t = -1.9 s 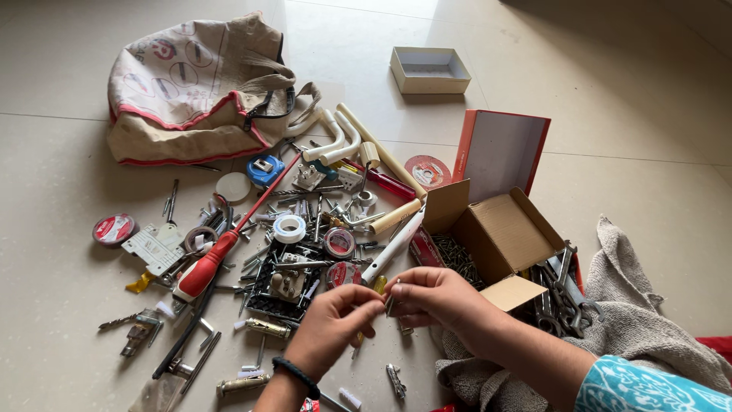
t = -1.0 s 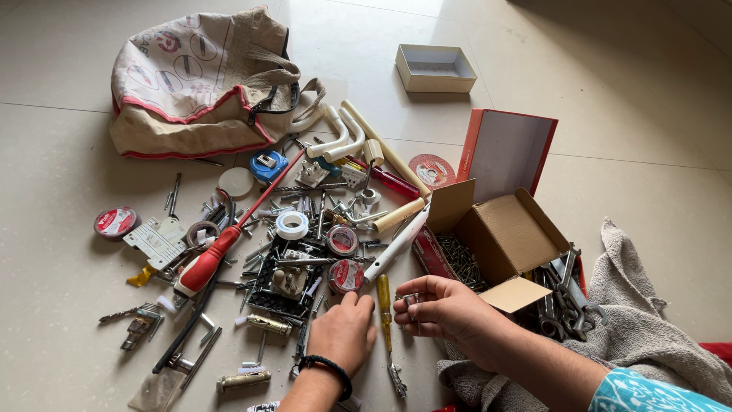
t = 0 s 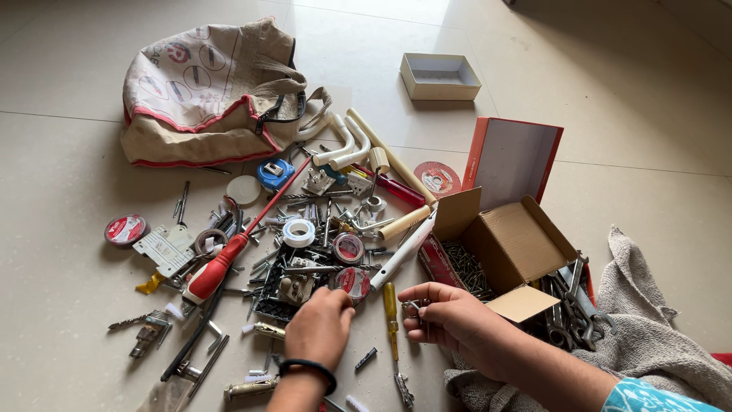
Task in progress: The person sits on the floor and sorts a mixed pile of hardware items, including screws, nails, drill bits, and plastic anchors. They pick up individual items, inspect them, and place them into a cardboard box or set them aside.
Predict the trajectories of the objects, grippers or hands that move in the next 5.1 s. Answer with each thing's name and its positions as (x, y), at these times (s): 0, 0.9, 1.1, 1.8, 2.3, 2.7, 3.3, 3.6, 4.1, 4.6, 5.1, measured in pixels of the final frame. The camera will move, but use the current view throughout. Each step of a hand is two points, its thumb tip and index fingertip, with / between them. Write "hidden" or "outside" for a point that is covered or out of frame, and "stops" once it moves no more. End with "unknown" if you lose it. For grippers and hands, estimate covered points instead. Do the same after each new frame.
small bunch of metal screws: (417, 308) (419, 314) (418, 316) (424, 318) (433, 296) (477, 251) hidden hidden hidden hidden hidden
few small screws: hidden hidden hidden hidden hidden hidden (393, 301) (408, 299) (409, 298) (411, 297) (403, 302)
left hand: (351, 309)/(346, 307) (396, 309)/(393, 302) (399, 311)/(397, 304) (327, 316)/(334, 314) (350, 303)/(346, 298) (362, 291)/(360, 283) (388, 311)/(389, 301) (352, 285)/(353, 278) (317, 315)/(320, 313) (371, 298)/(374, 297) (388, 298)/(390, 296)
right hand: (420, 309)/(400, 299) (415, 287)/(405, 296) (412, 291)/(401, 299) (424, 288)/(410, 304) (437, 269)/(417, 281) (493, 225)/(477, 228) (399, 308)/(391, 306) (412, 288)/(413, 295) (426, 278)/(414, 284) (417, 290)/(406, 293) (411, 285)/(403, 295)

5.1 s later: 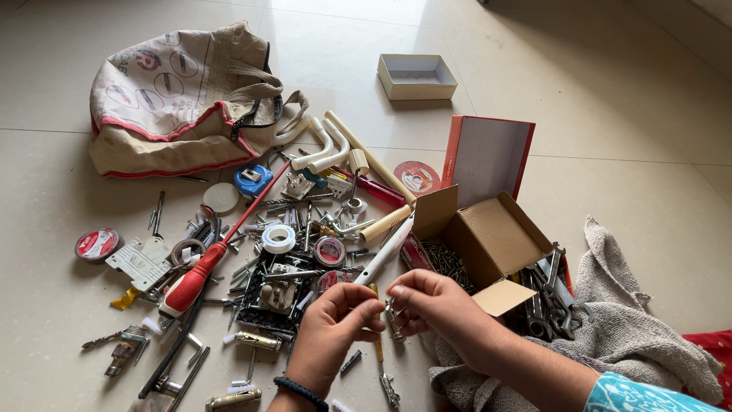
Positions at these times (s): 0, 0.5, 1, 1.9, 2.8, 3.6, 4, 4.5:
black switch plate with ceramic socket: (274, 295) (274, 295) (274, 295) (274, 295) (274, 295) (274, 295) (274, 295) (286, 285)
tape roll with red label: (334, 282) (334, 282) (344, 311) (341, 326) stops
dark tape roll with open core: (329, 251) (329, 251) (329, 251) (329, 251) (315, 228) (266, 213) stops
large drill bit: (293, 275) (293, 275) (309, 268) (335, 258) hidden (292, 241) (282, 253) (289, 244)
few small screws: (389, 306) (442, 250) hidden hidden hidden hidden hidden hidden
left hand: (373, 302)/(376, 300) (335, 289)/(331, 281) (332, 295)/(327, 261) (317, 268)/(321, 252) (320, 260)/(315, 246) (266, 271)/(264, 260) (260, 299)/(234, 297) (284, 295)/(266, 280)
right hand: (396, 288)/(389, 298) (446, 250)/(441, 242) (428, 264)/(408, 250) (399, 279)/(381, 255) (392, 281)/(375, 261) (392, 282)/(376, 263) (392, 283)/(376, 261) (396, 289)/(380, 267)

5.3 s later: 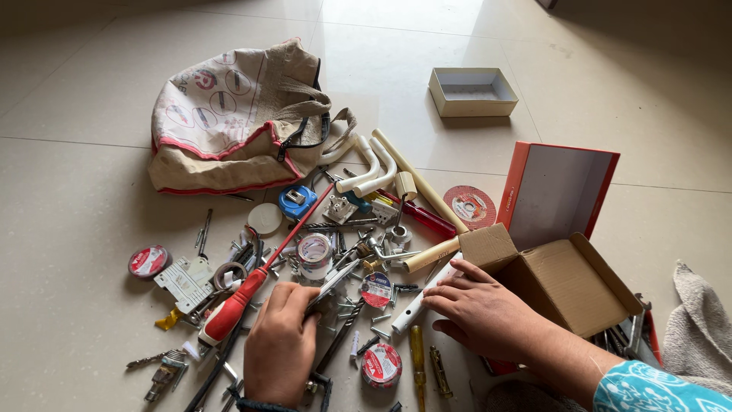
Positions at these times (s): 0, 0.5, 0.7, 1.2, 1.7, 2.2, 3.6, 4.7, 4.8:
black switch plate with ceramic socket: (323, 307) (279, 299) (224, 311) (191, 303) (186, 311) stops
large drill bit: (340, 276) (341, 335) stops
left hand: (315, 318)/(315, 288) (252, 307)/(246, 294) (193, 318)/(189, 310) (185, 326)/(159, 311) (324, 345)/(311, 338) (334, 323)/(332, 319) (386, 332)/(380, 329) (421, 319)/(411, 311) (419, 318)/(406, 311)
right hand: (438, 330)/(422, 302) (435, 333)/(420, 302) (418, 336)/(409, 306) (407, 356)/(393, 326) (410, 363)/(395, 332) (412, 341)/(400, 321) (432, 312)/(416, 306) (428, 315)/(419, 320) (434, 308)/(427, 320)

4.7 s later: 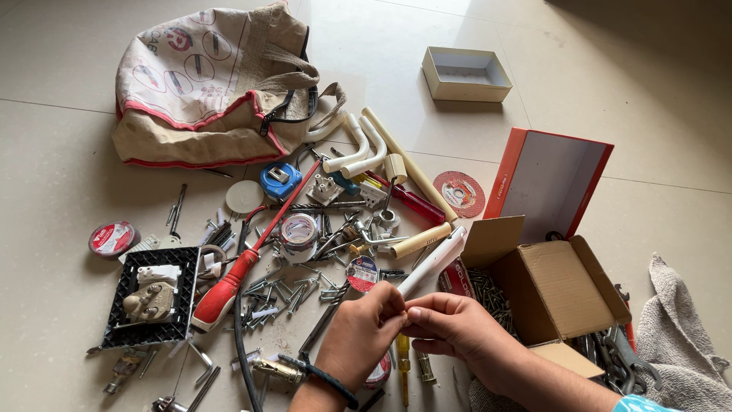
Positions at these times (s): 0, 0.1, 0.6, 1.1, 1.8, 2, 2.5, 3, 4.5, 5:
handful of screws and nails: (406, 311) (409, 313) (425, 305) (427, 313) (424, 313) (425, 312) (436, 312) (430, 311) hidden hidden
left hand: (408, 312)/(397, 304) (405, 311)/(392, 304) (390, 349)/(390, 342) (388, 336)/(381, 329) (414, 312)/(409, 309) (413, 305)/(410, 299) (367, 305)/(362, 297) (419, 308)/(410, 302) (323, 290)/(321, 282) (328, 274)/(328, 262)
right hand: (415, 308)/(404, 313) (420, 301)/(412, 313) (437, 296)/(420, 293) (434, 303)/(418, 297) (427, 294)/(410, 302) (428, 290)/(405, 299) (434, 285)/(413, 296) (425, 288)/(409, 295) (403, 288)/(391, 281) (369, 294)/(364, 300)

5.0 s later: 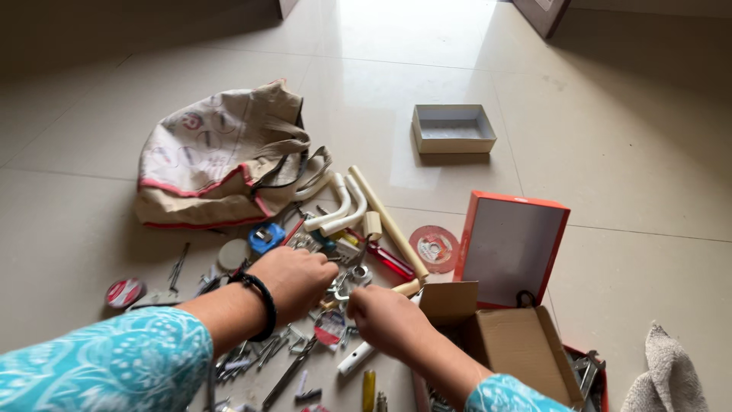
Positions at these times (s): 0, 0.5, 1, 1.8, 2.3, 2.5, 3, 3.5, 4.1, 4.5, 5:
bunch of silver screws: hidden hidden hidden hidden hidden hidden hidden hidden (324, 312) (351, 311) (380, 323)
left hand: (321, 295)/(320, 284) (330, 314)/(319, 311) (353, 333)/(342, 326) (397, 314)/(394, 308) (308, 300)/(313, 301) (304, 300)/(308, 298) (285, 313)/(293, 305) (303, 337)/(298, 317) (319, 329)/(316, 322) (345, 317)/(347, 312) (363, 315)/(366, 309)
right hand: (360, 310)/(356, 316) (349, 318)/(338, 310) (431, 348)/(411, 342) (421, 312)/(415, 323) (477, 287)/(473, 284) (468, 280)/(461, 276) (400, 316)/(395, 304) (371, 310)/(365, 312) (377, 318)/(365, 311) (354, 313)/(346, 317) (390, 311)/(378, 309)

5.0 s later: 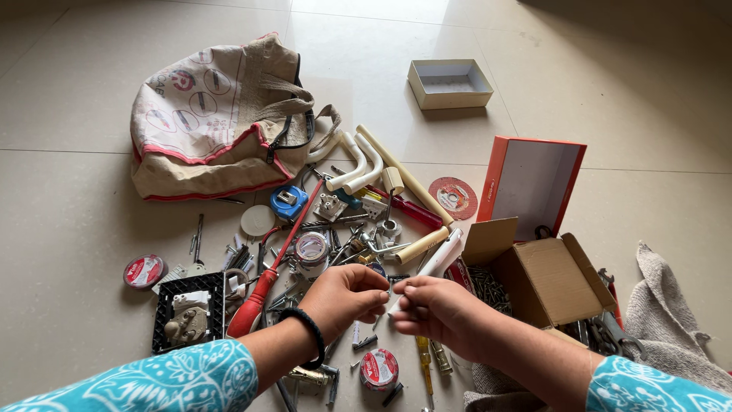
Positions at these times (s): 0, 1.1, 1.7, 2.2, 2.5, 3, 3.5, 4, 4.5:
bunch of silver screws: (400, 302) (446, 309) (460, 290) (469, 275) (470, 277) (457, 274) (457, 274) (453, 275) (451, 277)
left hand: (385, 295)/(387, 289) (428, 309)/(418, 307) (400, 259)/(400, 260) (418, 249)/(421, 250) (413, 232)/(422, 229) (377, 242)/(375, 238) (357, 221)/(359, 216) (359, 256)/(354, 247) (347, 261)/(350, 249)
right hand: (410, 290)/(398, 290) (441, 287)/(424, 288) (456, 272)/(443, 264) (467, 259)/(456, 255) (465, 261)/(456, 257) (453, 258)/(443, 254) (451, 259)/(442, 253) (448, 259)/(439, 254) (449, 260)/(437, 255)

